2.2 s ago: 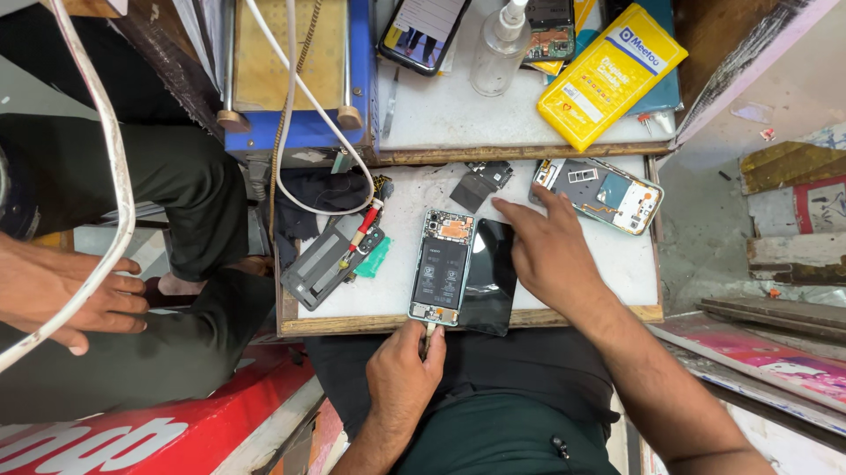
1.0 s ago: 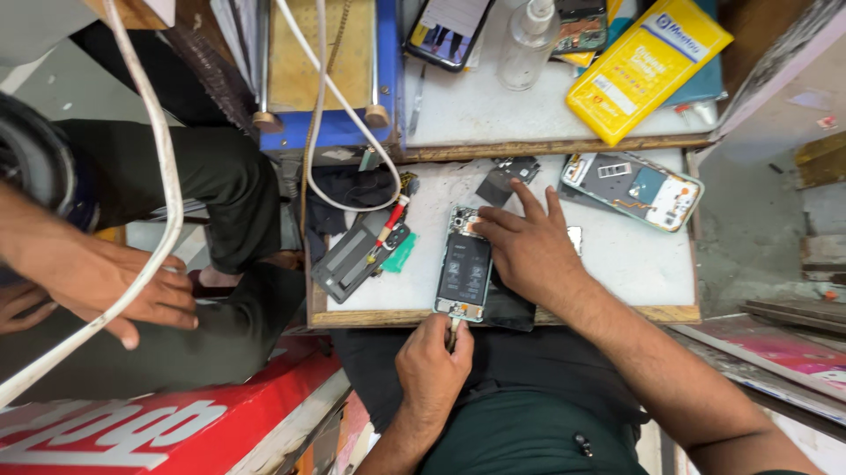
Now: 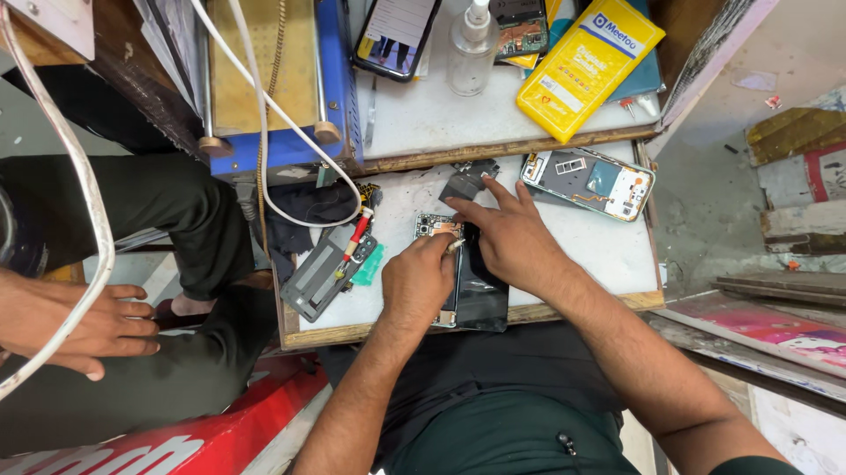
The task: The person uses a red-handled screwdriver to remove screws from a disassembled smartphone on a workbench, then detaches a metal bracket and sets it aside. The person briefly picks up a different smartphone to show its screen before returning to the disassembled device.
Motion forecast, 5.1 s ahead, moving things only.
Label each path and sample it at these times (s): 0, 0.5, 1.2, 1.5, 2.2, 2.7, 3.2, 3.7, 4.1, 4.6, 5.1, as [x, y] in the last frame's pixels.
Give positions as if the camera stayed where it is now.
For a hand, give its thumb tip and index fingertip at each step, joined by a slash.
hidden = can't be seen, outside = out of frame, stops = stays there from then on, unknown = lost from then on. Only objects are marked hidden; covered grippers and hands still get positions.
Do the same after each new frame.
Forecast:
black smartphone in a case: [397, 32] [397, 32] [397, 32] [397, 32] [397, 32] [397, 32] [397, 32] [397, 32] outside [388, 141] [346, 300]
beige charging cable with plug: [455, 245] [459, 240] hidden hidden [426, 340] [426, 338] [430, 335] [402, 402] stops
left hand: [450, 254]/[451, 237] [452, 247]/[453, 234] [444, 271]/[450, 239] [450, 266]/[454, 246] [435, 346]/[424, 329] [438, 340]/[426, 329] [445, 334]/[432, 327] [441, 57]/[412, 11] [438, 1]/outside [417, 176]/[328, 98] [323, 324]/[313, 291]
right hand: [490, 234]/[451, 200] [493, 233]/[454, 199] [493, 237]/[453, 206] [494, 238]/[455, 207] [481, 238]/[452, 215] [484, 232]/[454, 206] [478, 229]/[462, 220] [507, 185]/[490, 185] [508, 175]/[490, 179] [507, 203]/[490, 209] [383, 276]/[346, 279]

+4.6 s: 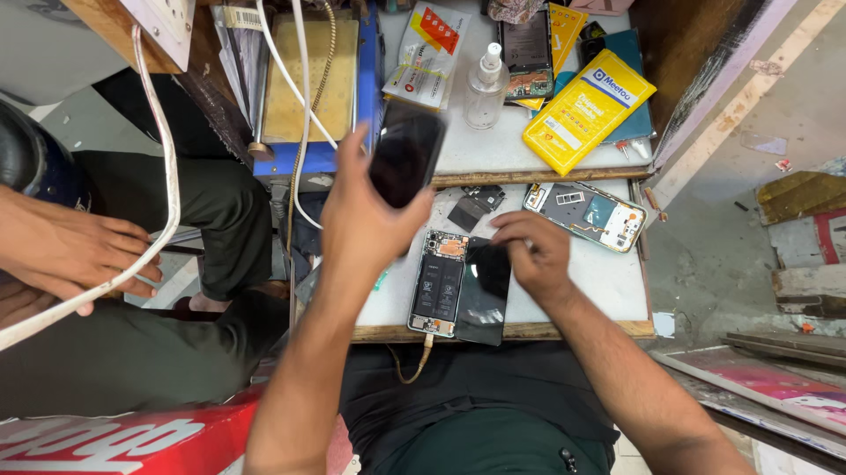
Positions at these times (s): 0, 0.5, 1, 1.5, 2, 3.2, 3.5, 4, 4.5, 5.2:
black smartphone in a case: [404, 156] [355, 302] [370, 291] [369, 296] [283, 291] [213, 299] [223, 298] [221, 297] [215, 292] [206, 283]
left hand: [428, 195]/[358, 121] [329, 327]/[322, 298] [351, 322]/[353, 285] [347, 322]/[361, 291] [266, 322]/[291, 289] [224, 334]/[194, 291] [231, 328]/[206, 289] [222, 320]/[200, 289] [227, 319]/[191, 280] [208, 307]/[182, 275]
right hand: [510, 229]/[493, 234] [389, 287]/[354, 288] [406, 274]/[366, 289] [410, 273]/[367, 294] [486, 257]/[454, 247] [629, 270]/[616, 265] stops

